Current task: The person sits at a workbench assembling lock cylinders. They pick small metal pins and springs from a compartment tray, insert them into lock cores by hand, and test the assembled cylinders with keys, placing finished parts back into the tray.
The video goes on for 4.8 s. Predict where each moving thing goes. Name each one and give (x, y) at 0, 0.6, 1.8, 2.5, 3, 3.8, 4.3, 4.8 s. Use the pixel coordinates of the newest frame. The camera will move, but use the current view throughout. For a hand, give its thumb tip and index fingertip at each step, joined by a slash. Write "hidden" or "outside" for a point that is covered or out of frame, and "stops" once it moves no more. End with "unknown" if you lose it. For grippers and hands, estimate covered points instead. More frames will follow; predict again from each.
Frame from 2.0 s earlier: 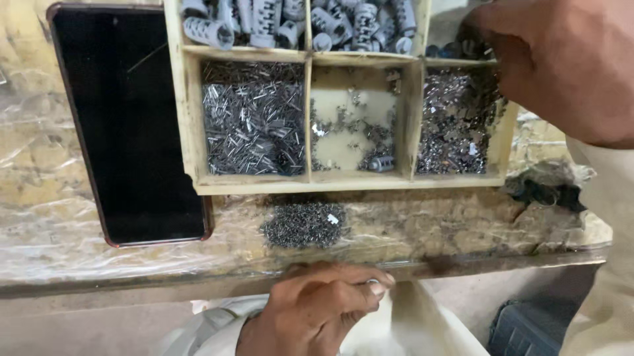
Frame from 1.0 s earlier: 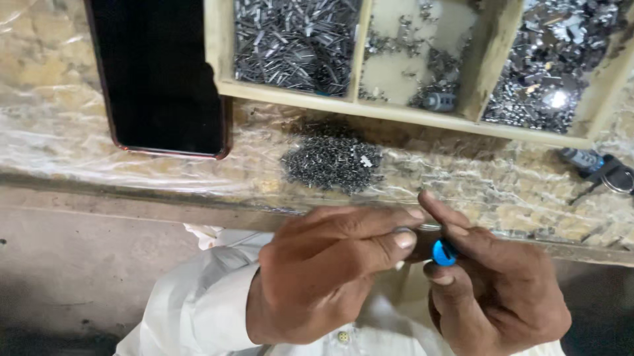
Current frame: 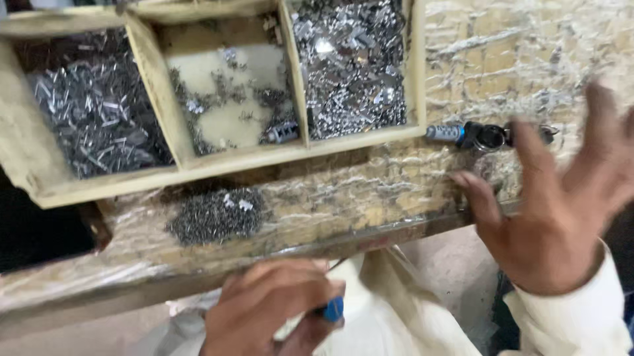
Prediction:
grey lock core: (317, 311) (313, 290) (345, 261) hidden hidden hidden (417, 126) (417, 126)
blue lock cap: (334, 310) (330, 288) (364, 256) hidden hidden hidden hidden hidden
black-headed keys on ring: (525, 134) (536, 121) (389, 251) (424, 183) (463, 108) stops
small metal lock shutter piece: hidden hidden hidden hidden hidden (319, 317) (295, 296) (358, 284)
left hand: (343, 314)/(339, 287) (330, 304)/(323, 270) (344, 289)/(322, 233) (323, 281)/(304, 246) outside/(354, 335) (324, 335)/(313, 317) (283, 306)/(289, 295) (338, 302)/(338, 287)
right hand: (472, 174)/(494, 164) (535, 152)/(564, 113) (417, 249)/(429, 232) (438, 87)/(426, 72) (380, 311)/(363, 284) (358, 204)/(354, 205) (375, 207)/(382, 207) (372, 285)/(373, 280)

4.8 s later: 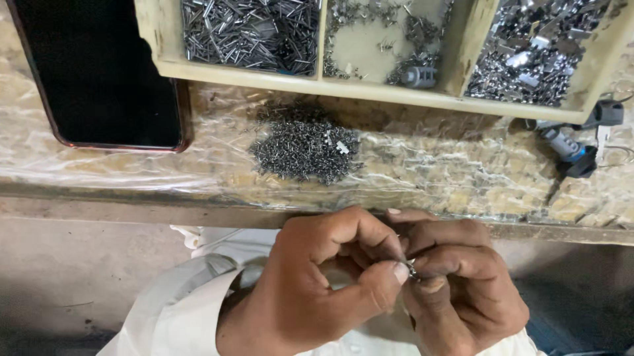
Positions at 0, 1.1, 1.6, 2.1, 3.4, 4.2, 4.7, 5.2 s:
grey lock core: hidden hidden hidden hidden hidden (422, 264) (419, 298) (401, 275)
small metal lock shutter piece: (411, 270) (387, 242) (360, 237) (401, 259) (381, 240) (377, 278) hidden hidden
left hand: (386, 281)/(382, 267) (373, 262)/(369, 246) (351, 234)/(356, 237) (385, 262)/(383, 258) (368, 245)/(373, 236) (358, 288)/(364, 279) (377, 320)/(365, 315) (431, 291)/(446, 245)
right hand: (433, 275)/(426, 270) (357, 66)/(351, 49) (442, 237)/(459, 244) (413, 260)/(424, 256) outside (417, 283)/(417, 250) (424, 296)/(422, 267) (436, 266)/(444, 224)

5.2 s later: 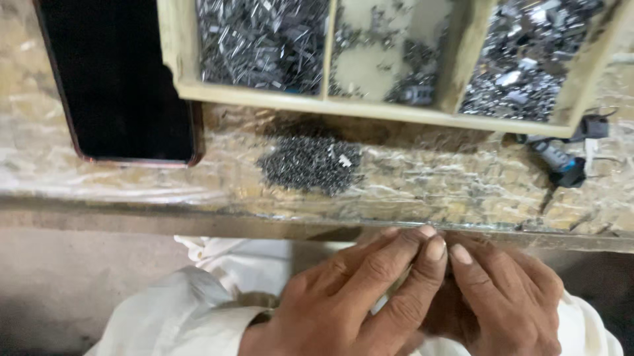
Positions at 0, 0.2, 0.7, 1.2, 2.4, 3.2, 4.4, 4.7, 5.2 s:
blue lock cap: hidden hidden hidden hidden hidden hidden (560, 131) (525, 140) (476, 153)
black-headed keys on ring: (592, 131) (592, 131) (592, 131) (592, 131) (592, 131) (592, 131) (592, 131) (557, 133) (476, 200)
grey lock core: (400, 283) (389, 267) (394, 247) (396, 247) hidden (360, 239) (393, 291) (366, 269) (379, 244)
blue lock cap: hidden hidden hidden hidden hidden (406, 240) (417, 296) (382, 272) (393, 246)
left hand: (429, 298)/(442, 253) (417, 298)/(420, 248) (383, 272)/(399, 264) (395, 274)/(402, 266) (400, 275)/(397, 263) (365, 243)/(347, 248) (415, 323)/(424, 294) (367, 290)/(374, 258) (385, 261)/(381, 228)
right hand: (434, 274)/(440, 233) (403, 280)/(412, 230) outside outside outside (422, 256)/(426, 210) (457, 258)/(478, 242) (559, 167)/(594, 146) (499, 249)/(500, 210)

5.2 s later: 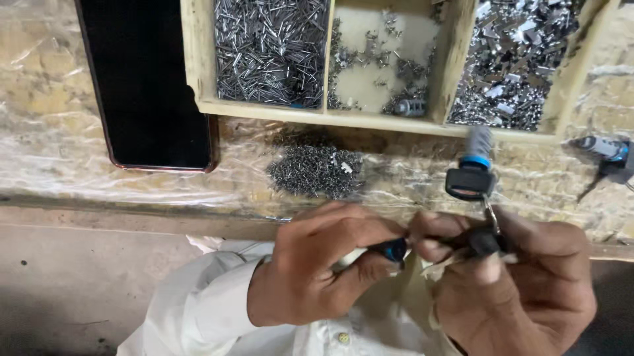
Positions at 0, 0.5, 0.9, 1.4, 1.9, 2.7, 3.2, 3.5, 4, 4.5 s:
grey lock core: (478, 141) (492, 301) hidden hidden hidden hidden hidden hidden hidden hidden
blue lock cap: (475, 162) (451, 287) hidden hidden hidden hidden hidden hidden hidden hidden
black-headed keys on ring: (477, 208) (420, 273) outside outside hidden hidden hidden hidden hidden hidden
grey lock core: (382, 249) (391, 263) hidden hidden hidden hidden hidden hidden hidden hidden
blue lock cap: (396, 251) (400, 264) hidden hidden hidden hidden hidden hidden hidden hidden
small metal lock shutter piece: hidden hidden hidden hidden hidden (365, 288) (394, 282) (406, 287) (402, 293) (398, 279)
left hand: (388, 266)/(385, 234) (388, 277)/(392, 246) (402, 304)/(373, 198) (400, 305)/(383, 231) (398, 312)/(388, 252) (354, 279)/(356, 282) (370, 285)/(372, 276) (390, 299)/(387, 288) (392, 299)/(388, 285) (378, 284)/(382, 279)
right hand: (501, 255)/(503, 218) (411, 278)/(422, 241) (514, 206)/(526, 170) (513, 129)/(519, 112) (513, 161)/(514, 138) (444, 235)/(445, 223) (427, 289)/(432, 286) (417, 279)/(416, 271) (398, 270)/(414, 268) (418, 283)/(418, 269)

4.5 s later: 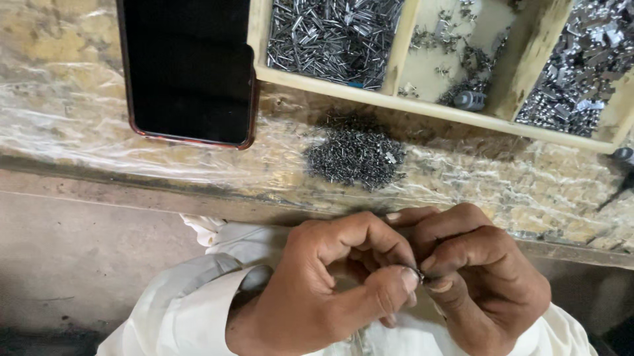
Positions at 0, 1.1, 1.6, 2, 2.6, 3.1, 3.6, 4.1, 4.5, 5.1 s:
small metal lock shutter piece: (420, 276) (383, 248) (383, 256) (356, 245) (417, 258) (424, 269) (422, 274) (416, 267) (417, 274) (404, 233)
left hand: (403, 280)/(402, 274) (373, 270)/(371, 254) (367, 266)/(372, 249) (357, 244)/(364, 234) (402, 265)/(399, 255) (412, 268)/(413, 265) (412, 272)/(411, 272) (405, 269)/(403, 261) (403, 270)/(402, 261) (395, 238)/(396, 229)
right hand: (441, 281)/(439, 267) (384, 90)/(355, 60) (380, 68)/(384, 56) (465, 193)/(472, 187) (420, 260)/(440, 269) (417, 274)/(441, 278) (427, 279)/(454, 282) (414, 265)/(434, 263) (411, 259)/(423, 246) outside

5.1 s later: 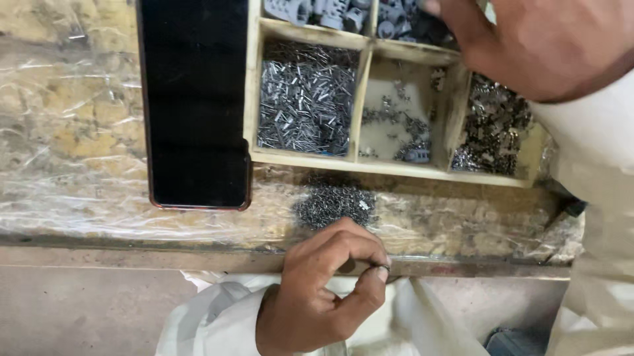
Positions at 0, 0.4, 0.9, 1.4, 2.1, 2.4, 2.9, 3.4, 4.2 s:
grey lock core: hidden (406, 287) (417, 309) (421, 329) (402, 300) (394, 288) (377, 262) (383, 269) (384, 265)
blue lock cap: hidden hidden hidden hidden hidden hidden (442, 263) (426, 274) (431, 280)
small metal lock shutter piece: (384, 267) (396, 294) (400, 312) hidden hidden hidden hidden hidden hidden
left hand: (378, 272)/(377, 264) (381, 296)/(381, 288) (384, 323)/(384, 316) (385, 343)/(370, 340) (407, 342)/(404, 337) (389, 312)/(384, 301) (383, 278)/(370, 276) (390, 281)/(385, 271) (386, 284)/(378, 280)
right hand: (453, 57)/(445, 35) (414, 276)/(417, 255) (416, 305)/(424, 272) (427, 325)/(421, 292) (521, 173)/(535, 151) (506, 53)/(505, 42) (453, 270)/(446, 247) (434, 286)/(444, 252) (422, 286)/(422, 251)

